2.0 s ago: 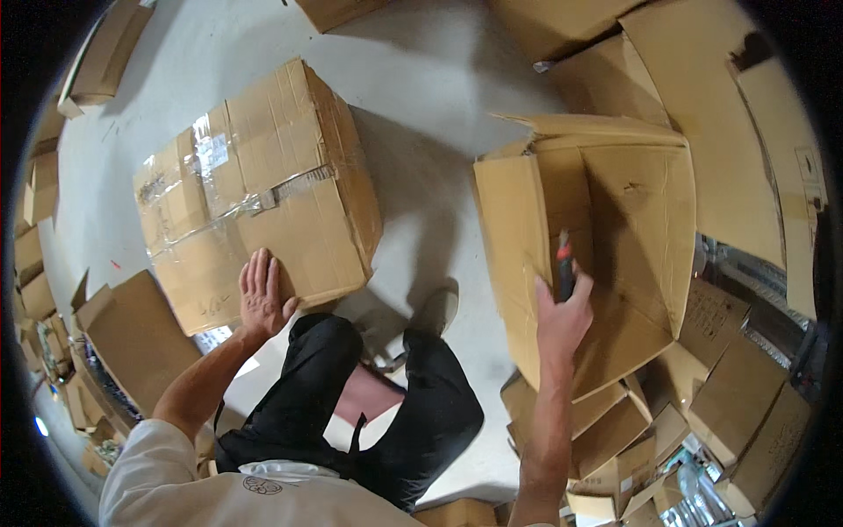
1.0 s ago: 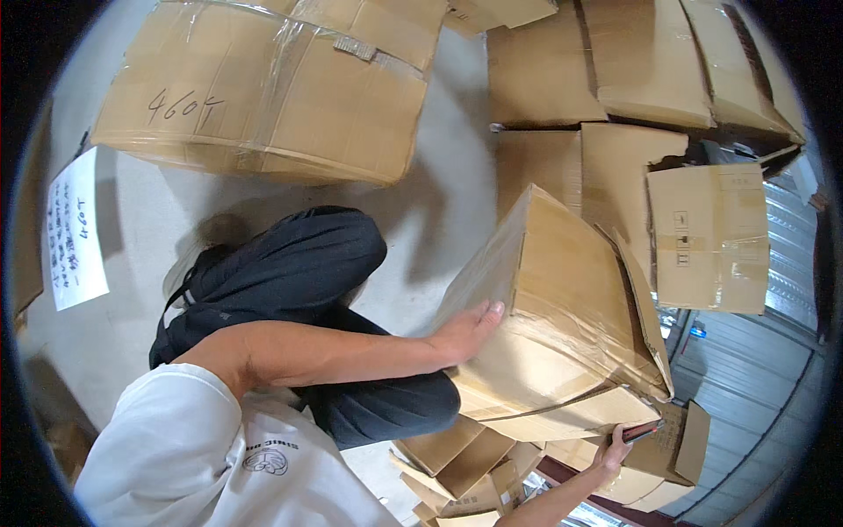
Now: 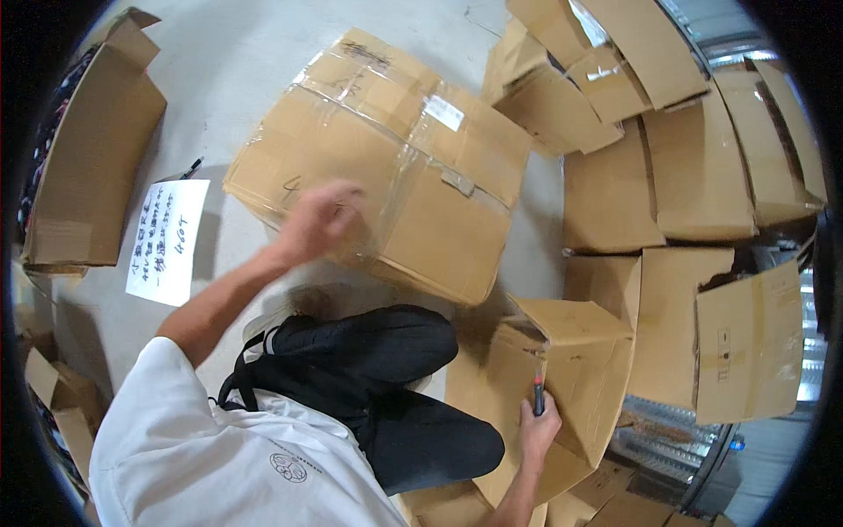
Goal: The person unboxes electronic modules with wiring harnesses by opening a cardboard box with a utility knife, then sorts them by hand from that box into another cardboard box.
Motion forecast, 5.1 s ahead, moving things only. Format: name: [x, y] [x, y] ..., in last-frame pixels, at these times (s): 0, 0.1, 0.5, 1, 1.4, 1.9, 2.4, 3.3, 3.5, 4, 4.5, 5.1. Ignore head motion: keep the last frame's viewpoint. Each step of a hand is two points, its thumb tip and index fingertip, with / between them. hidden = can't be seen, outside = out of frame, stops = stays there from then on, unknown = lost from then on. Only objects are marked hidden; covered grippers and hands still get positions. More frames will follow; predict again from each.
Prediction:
red and black utility knife: [539, 395] [548, 387] [390, 156] [351, 110] [334, 102] [317, 101] [375, 126] [428, 167] [404, 152] [499, 207] [467, 187] [536, 230]
open plain cardboard box: [547, 395] [542, 390] [542, 367] stops
left hand: [359, 210]/[362, 194] [302, 155]/[298, 132] [300, 148]/[282, 121] [303, 148]/[284, 121] [302, 149]/[283, 122] [294, 150]/[277, 122] [296, 150]/[279, 123] [291, 146]/[274, 119] stops
right hand: [531, 402]/[544, 394] [546, 395]/[556, 388] [407, 164]/[405, 157] [356, 120]/[359, 113] [340, 111]/[348, 100] [328, 115]/[338, 109] [387, 142]/[395, 130] [443, 183]/[449, 173] [425, 173]/[432, 166] [503, 222]/[509, 211] [478, 199]/[487, 194] [548, 246]/[558, 243]

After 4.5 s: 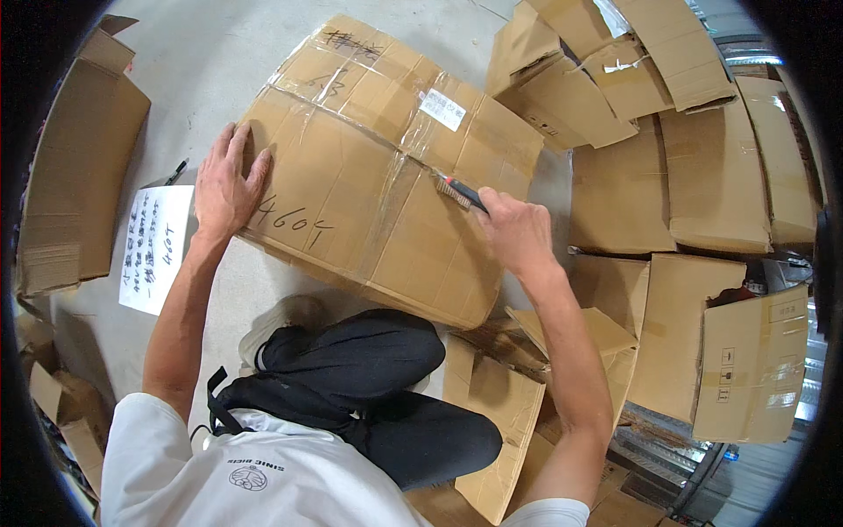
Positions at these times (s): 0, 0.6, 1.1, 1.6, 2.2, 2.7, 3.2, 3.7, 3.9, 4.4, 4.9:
red and black utility knife: [468, 194] [543, 239] [551, 208] [550, 193] [525, 298] [576, 245] [239, 126] [269, 93] [312, 40] [407, 10] [523, 312]
left hand: [263, 153]/[242, 124] [264, 154]/[245, 126] [267, 154]/[259, 125] [265, 156]/[258, 127] [270, 153]/[262, 125] [301, 208]/[298, 196] [332, 225]/[323, 222] [330, 226]/[323, 222] [332, 227]/[324, 222] [334, 223]/[326, 216] [372, 153]/[362, 105]
right hand: [479, 208]/[490, 203] [556, 257]/[566, 255] [551, 214]/[550, 208] [546, 199]/[546, 189] [522, 309]/[520, 294] [569, 256]/[567, 240] [248, 112]/[252, 112] [278, 73]/[282, 77] [312, 31]/[316, 36] [424, 13]/[428, 12] [513, 309]/[521, 302]

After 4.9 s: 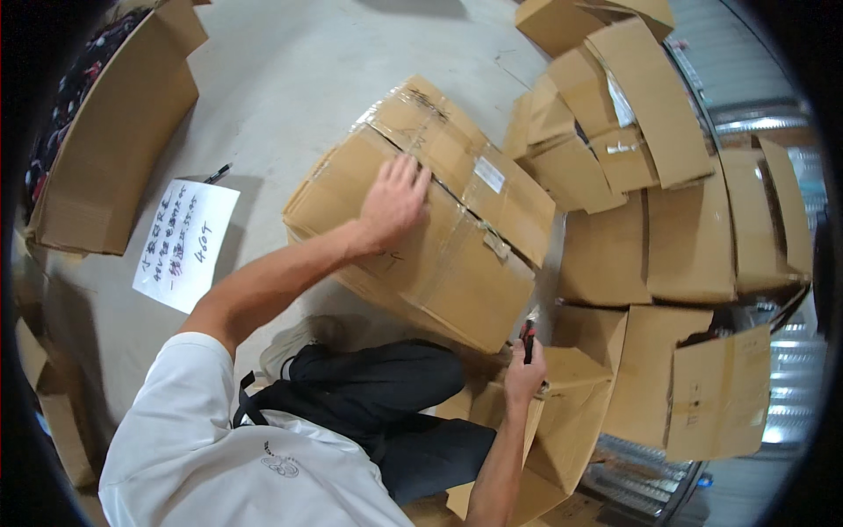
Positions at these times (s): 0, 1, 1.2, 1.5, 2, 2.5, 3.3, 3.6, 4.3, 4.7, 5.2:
red and black utility knife: [529, 341] [558, 421] [580, 474] [552, 493] [533, 470] [533, 459] [398, 510] hidden hidden hidden hidden
taped cardboard box marked 460: [421, 213] [444, 230] [426, 266] [398, 238] [413, 237] [427, 233] [453, 249] [438, 248] [451, 255] stops
open plain cardboard box: [533, 435] [533, 435] [533, 435] [533, 435] [533, 435] [533, 435] [533, 435] [533, 435] [533, 435] [547, 458] [544, 463]
left hand: [427, 202]/[427, 161] [463, 254]/[461, 224] [357, 398]/[383, 371] [337, 352]/[367, 330] [464, 274]/[450, 254] [512, 257]/[507, 236] [410, 222]/[398, 205] [369, 107]/[358, 85] [409, 208]/[404, 189] [435, 254]/[437, 233] [517, 407]/[500, 387]
right hand: [522, 339]/[527, 334] [544, 407]/[540, 399] [563, 457]/[573, 440] [534, 476]/[549, 450] [512, 462]/[528, 433] [511, 455]/[526, 426] [405, 496]/[404, 489] [384, 459]/[383, 458] [468, 485]/[486, 486] [478, 489]/[489, 493] outside

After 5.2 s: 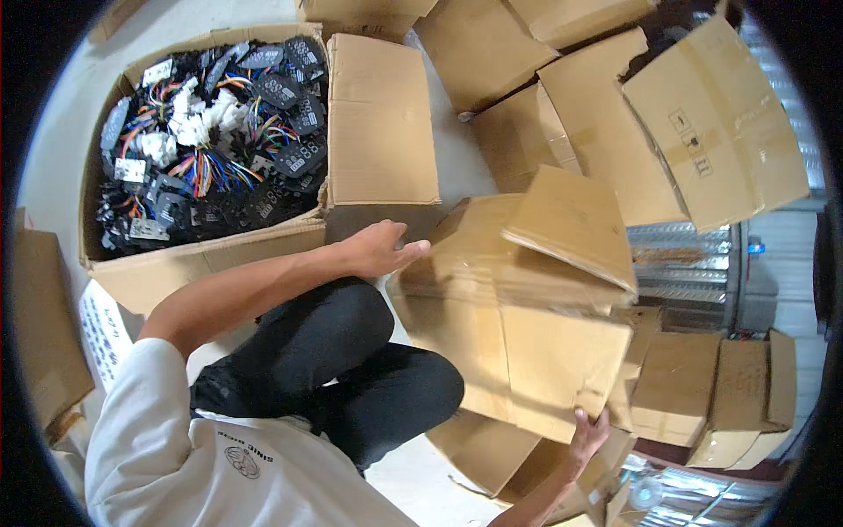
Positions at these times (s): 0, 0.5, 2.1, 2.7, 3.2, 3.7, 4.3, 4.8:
open plain cardboard box: [520, 310] [598, 313] [588, 302] [497, 263] [493, 281] [489, 286] [489, 264] [489, 264]
bundle of wired black modules: [211, 169] [211, 169] [211, 169] [211, 169] [193, 169] [205, 125] [539, 237] [471, 232]
left hand: [427, 256]/[402, 242] [513, 302]/[504, 251] [479, 248]/[481, 241] [220, 148]/[204, 160] [195, 154]/[186, 138] [169, 85]/[167, 69] [488, 319]/[516, 299] [446, 352]/[471, 328]
right hand: [576, 407]/[586, 399] [670, 418]/[672, 414] [714, 404]/[703, 391] [489, 250]/[502, 274] [413, 289]/[432, 276] [413, 289]/[431, 272] [543, 253]/[518, 227] [457, 236]/[449, 236]

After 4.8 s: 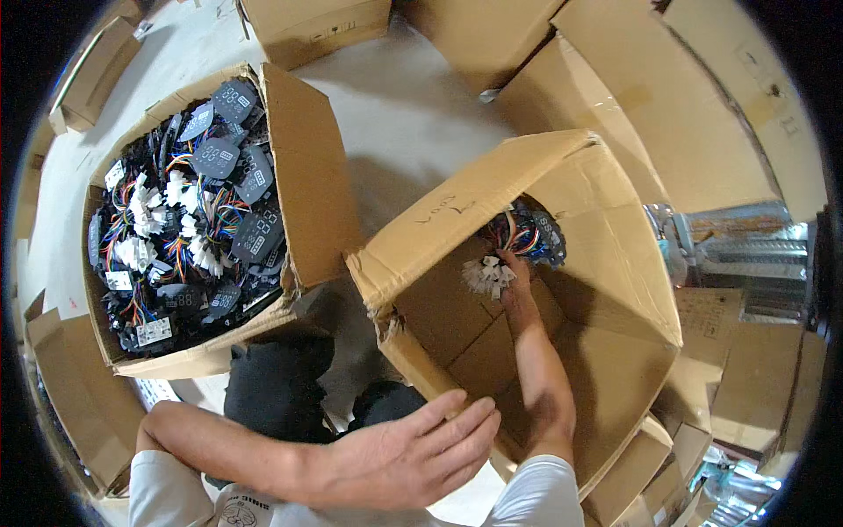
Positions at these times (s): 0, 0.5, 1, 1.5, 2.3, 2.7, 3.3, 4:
bundle of wired black modules: [514, 244] [556, 244] [482, 243] stops
bundle of wired black modules: [234, 240] [234, 240] [228, 218] [154, 168] [553, 290] [531, 265] [513, 275] [513, 275]
bundle of wired black modules: [129, 195] [129, 195] [129, 195] [129, 195] [129, 195] [129, 195] [135, 195] [130, 344]
left hand: [443, 471]/[479, 439] [431, 396]/[463, 341] [223, 240]/[211, 222] [133, 195]/[128, 195] [442, 393]/[465, 340] [469, 418]/[500, 352] [140, 224]/[148, 189] [127, 413]/[82, 388]
right hand: [498, 250]/[490, 250] [493, 249]/[500, 239] [505, 288]/[509, 284] [344, 410]/[324, 357] [542, 277]/[526, 280] [517, 268]/[526, 261] [557, 319]/[557, 330] [328, 394]/[270, 368]

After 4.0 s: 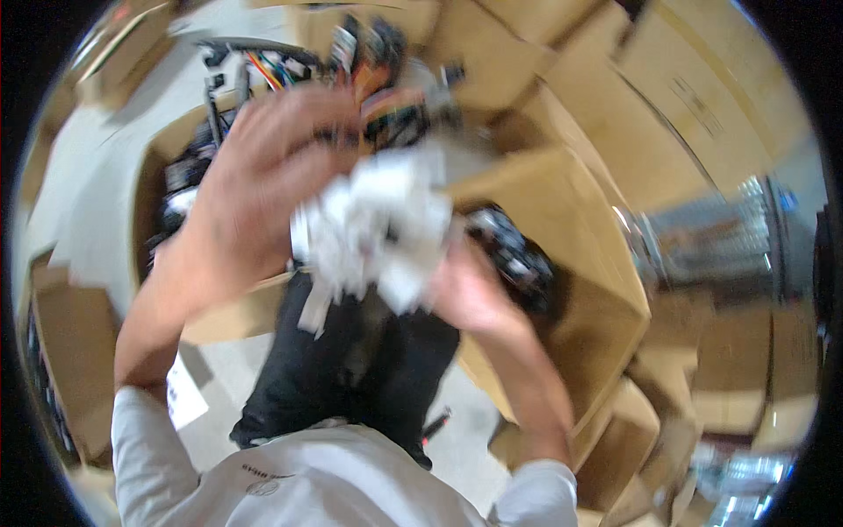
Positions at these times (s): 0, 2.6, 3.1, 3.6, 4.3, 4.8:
bundle of wired black modules: [270, 147] [270, 147] [270, 147] [290, 134] [541, 222] [473, 264]
left hand: [324, 208]/[342, 158] [468, 318]/[486, 292] [334, 203]/[330, 185] [280, 150]/[270, 138] [514, 159]/[547, 69] [415, 216]/[424, 179]
right hand: [445, 226]/[388, 239] [520, 301]/[551, 316] [539, 328]/[545, 339] [528, 326]/[531, 315] [526, 196]/[541, 158] [476, 258]/[474, 260]

